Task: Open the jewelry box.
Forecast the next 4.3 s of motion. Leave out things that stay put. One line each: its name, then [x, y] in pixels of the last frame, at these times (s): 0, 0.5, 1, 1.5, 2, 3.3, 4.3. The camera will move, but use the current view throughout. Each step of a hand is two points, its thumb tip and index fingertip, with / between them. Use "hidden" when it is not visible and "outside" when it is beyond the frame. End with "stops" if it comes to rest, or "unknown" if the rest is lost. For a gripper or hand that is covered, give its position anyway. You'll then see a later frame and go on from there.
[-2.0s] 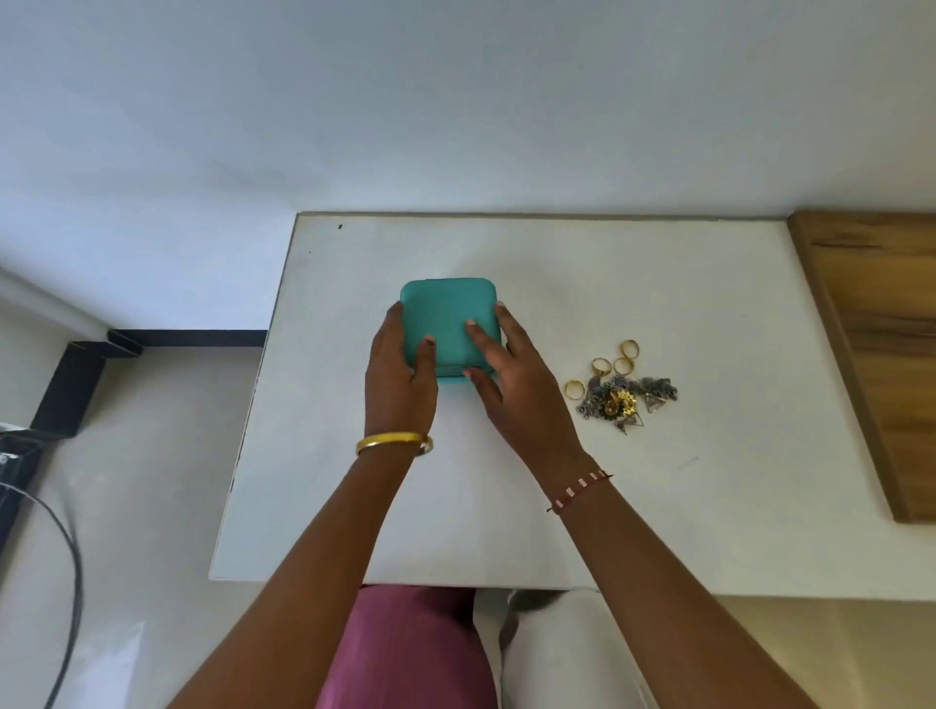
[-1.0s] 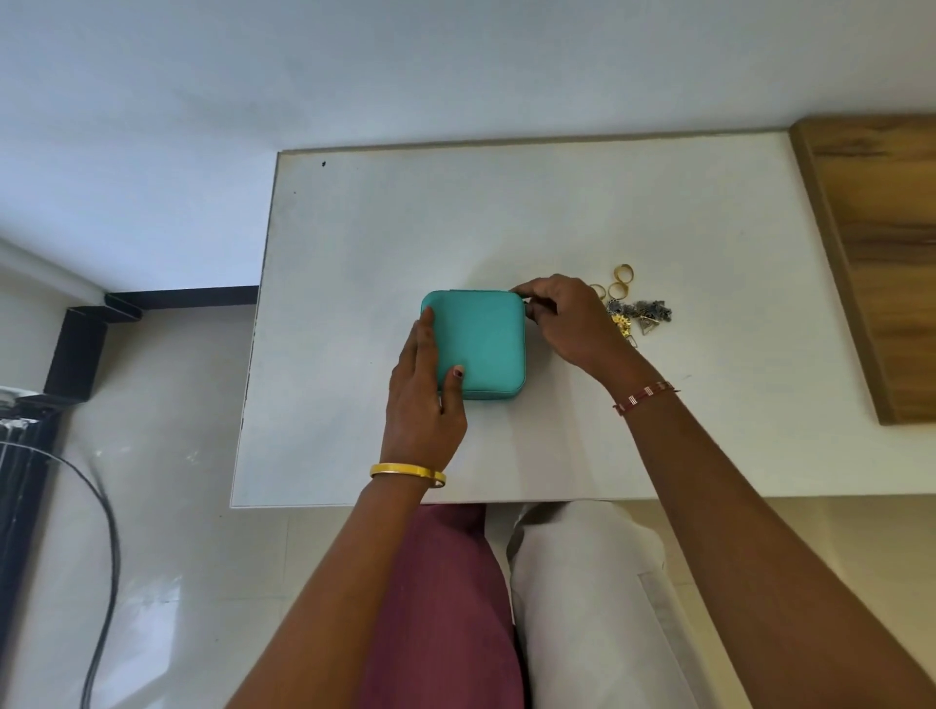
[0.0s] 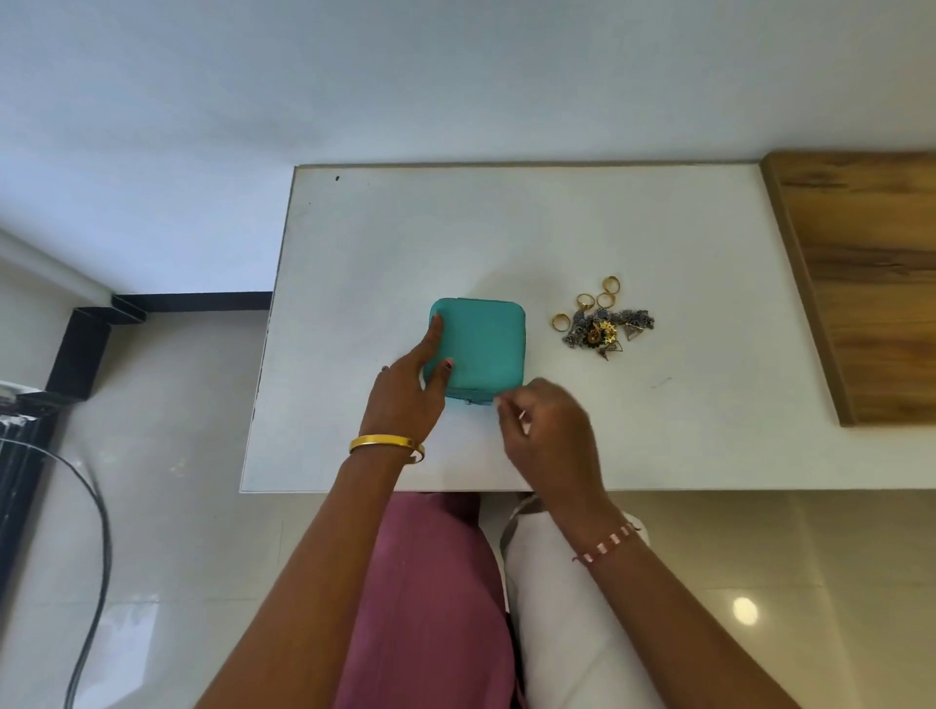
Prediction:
teal jewelry box: [477, 349] [479, 356] [480, 355] [479, 355] [480, 355] [478, 347] [484, 367]
left hand: [445, 356]/[434, 306] [441, 420]/[437, 406] [474, 407]/[466, 412] [494, 411]/[474, 405] [447, 409]/[447, 412] [422, 375]/[427, 334] [445, 430]/[430, 379]
right hand: [503, 399]/[503, 405] [499, 377]/[500, 347] [499, 378]/[499, 350] [497, 376]/[499, 347] [499, 378]/[498, 349] [496, 372]/[511, 320] [515, 248]/[538, 290]

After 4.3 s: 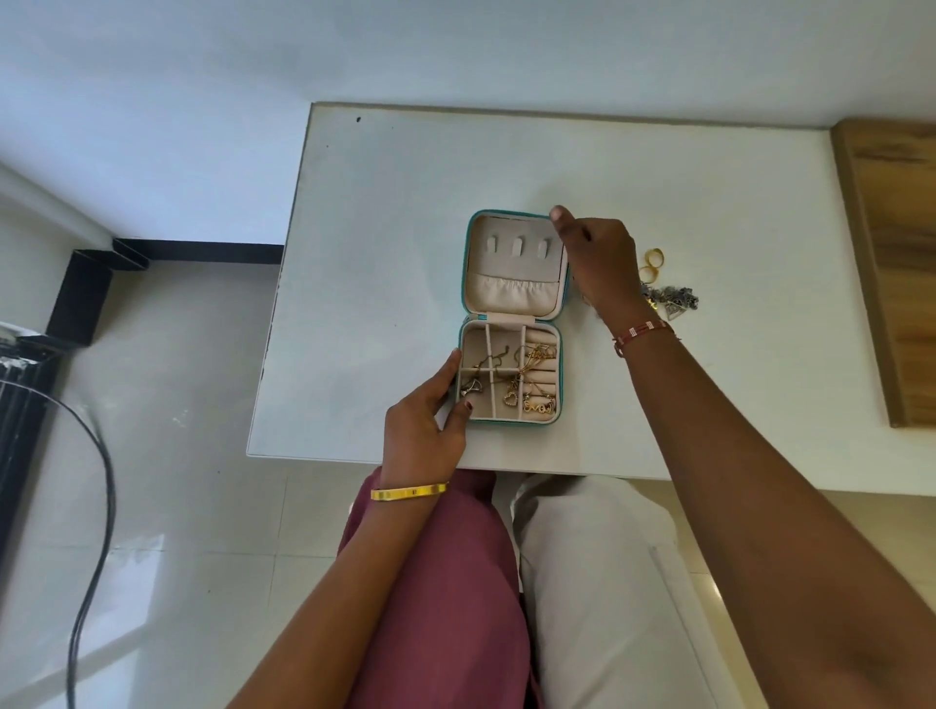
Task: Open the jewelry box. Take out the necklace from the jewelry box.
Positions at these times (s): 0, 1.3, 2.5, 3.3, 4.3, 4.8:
thin beaded necklace with pendant: [477, 380] [477, 380] [477, 380] [495, 401] [500, 419] [497, 444]
gold chain necklace: [535, 379] [541, 376] [563, 383] [587, 351] [547, 383] [573, 368]
left hand: [465, 403]/[453, 348] [458, 395]/[456, 345] [475, 390]/[473, 345] [488, 378]/[486, 358] [484, 336]/[511, 345] [482, 312]/[505, 308]
right hand: [555, 208]/[580, 257] [555, 341]/[553, 341] [602, 277]/[586, 277] [647, 292]/[625, 289] [554, 372]/[531, 348] [579, 361]/[569, 354]

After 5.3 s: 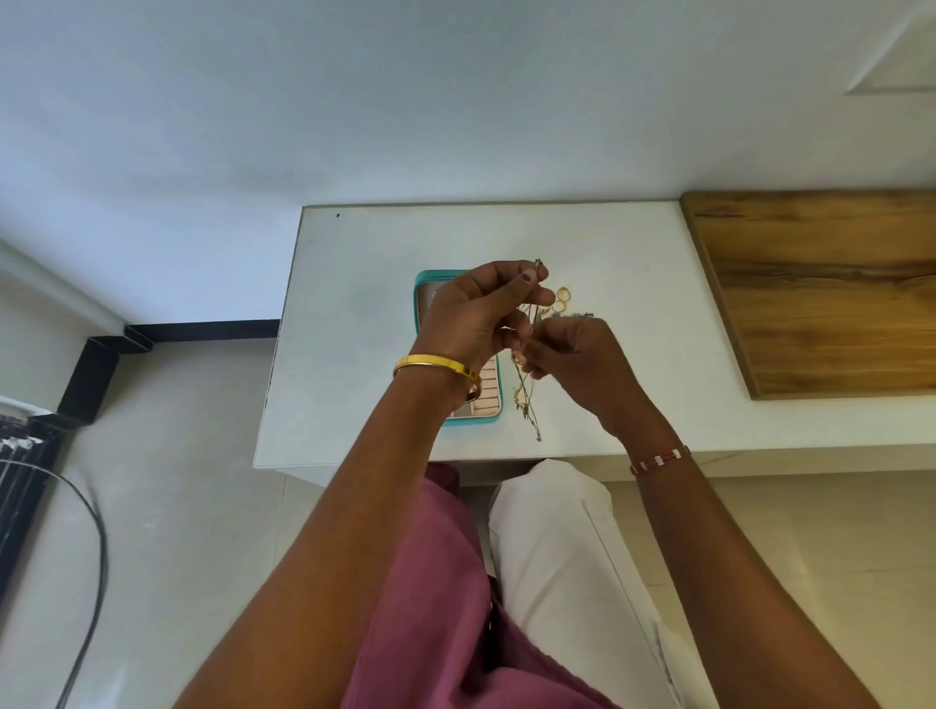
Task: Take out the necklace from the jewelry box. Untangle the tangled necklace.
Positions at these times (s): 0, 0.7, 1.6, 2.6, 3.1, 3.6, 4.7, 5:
teal jewelry box: [461, 351] [461, 351] [460, 352] [455, 351] [388, 338] [372, 333] stops
thin beaded necklace with pendant: [512, 339] [509, 404] [500, 398] [500, 398] [500, 398] [500, 398] [524, 396] [521, 401]
gold chain necklace: [525, 386] [562, 382] [547, 380] stops
left hand: [528, 279]/[544, 274] [526, 334]/[547, 323] [456, 386]/[470, 375] [460, 428]/[465, 406] [391, 418]/[397, 404] [393, 382]/[395, 369] [481, 420]/[490, 410] [483, 420]/[490, 409]
right hand: [517, 341]/[511, 345] [570, 346]/[561, 351] [499, 417]/[510, 398] [495, 391]/[499, 376] [425, 389]/[428, 357] [435, 373]/[441, 349] [538, 405]/[542, 398] [546, 406]/[542, 398]

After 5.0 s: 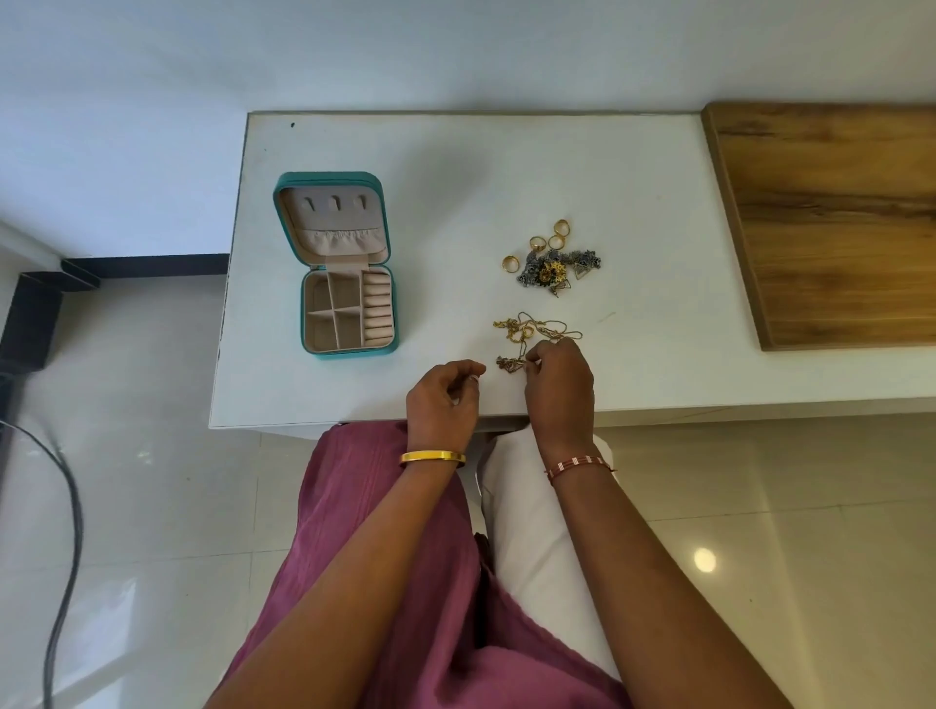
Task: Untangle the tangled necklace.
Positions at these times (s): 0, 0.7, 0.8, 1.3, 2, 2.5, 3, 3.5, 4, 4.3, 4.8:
thin beaded necklace with pendant: [513, 361] [497, 347] [503, 337] [474, 334] [460, 350] [395, 381] [433, 371] [438, 402] [467, 590] outside outside
gold chain necklace: [537, 329] [521, 329] [519, 329] [506, 329] [509, 337] [549, 336] [555, 343] stops
left hand: [468, 375]/[476, 362] [495, 353]/[495, 320] [498, 343]/[496, 319] [450, 323]/[464, 319] [410, 339]/[427, 320] [348, 360]/[374, 336] [404, 349]/[427, 335] [416, 341]/[442, 327] [405, 380]/[417, 381] [346, 371]/[367, 367] [420, 387]/[434, 384]
right hand: [539, 358]/[534, 349] [520, 312]/[514, 309] [517, 302]/[510, 299] [523, 317]/[514, 308] [519, 347]/[511, 339] [613, 312]/[593, 300] [550, 330]/[539, 319] [461, 352]/[450, 363] [499, 369]/[511, 382] [539, 382]/[554, 393] [420, 448]/[419, 434]

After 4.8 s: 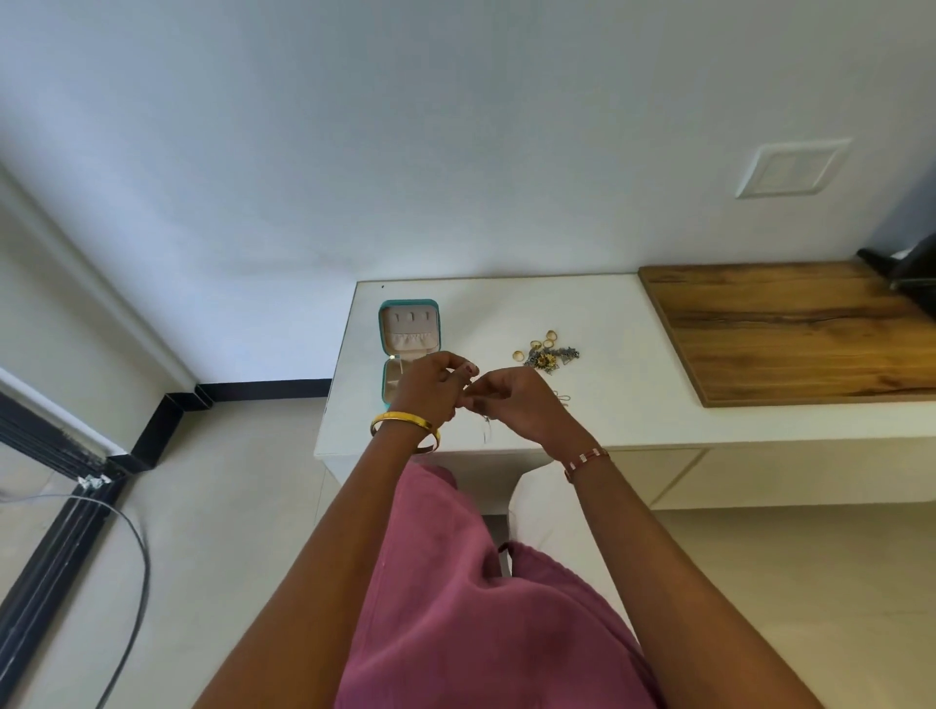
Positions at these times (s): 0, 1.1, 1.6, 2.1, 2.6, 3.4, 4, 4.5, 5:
left hand: [465, 362]/[471, 369] [432, 369]/[434, 358] [466, 380]/[475, 374] [470, 380]/[472, 370] [476, 393]/[480, 388] [460, 402]/[466, 404] [462, 401]/[475, 411] [421, 388]/[423, 399] [451, 403]/[457, 408]
right hand: [464, 403]/[463, 400] [497, 400]/[497, 408] [478, 386]/[473, 382] [463, 404]/[469, 398] [487, 382]/[489, 383] [513, 370]/[513, 374] [519, 372]/[513, 379] [512, 393]/[514, 386] [508, 402]/[516, 421]

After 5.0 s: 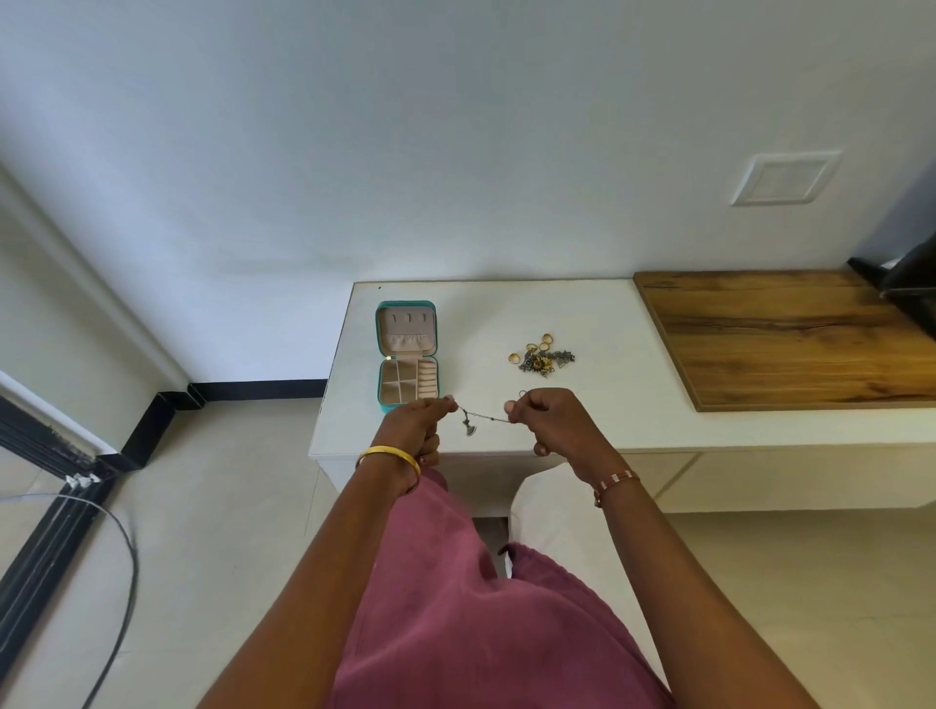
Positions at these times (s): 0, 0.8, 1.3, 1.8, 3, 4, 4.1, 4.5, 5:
thin beaded necklace with pendant: [480, 418] [490, 438] [484, 428] [490, 424] [501, 405] [496, 392] [496, 396] [482, 402] [470, 395]
left hand: [447, 404]/[453, 409] [477, 431]/[487, 446] [470, 415]/[477, 407] [481, 420]/[486, 403] [492, 395]/[499, 389] [473, 397]/[480, 389] [471, 399]/[477, 390] [477, 392]/[481, 385] [471, 385]/[479, 381]
right hand: [504, 404]/[512, 422] [482, 398]/[484, 420] [490, 445]/[491, 453] [499, 400]/[498, 399] [505, 376]/[495, 370] [513, 381]/[511, 388] [513, 385]/[510, 389] [483, 394]/[482, 389] [489, 385]/[488, 388]

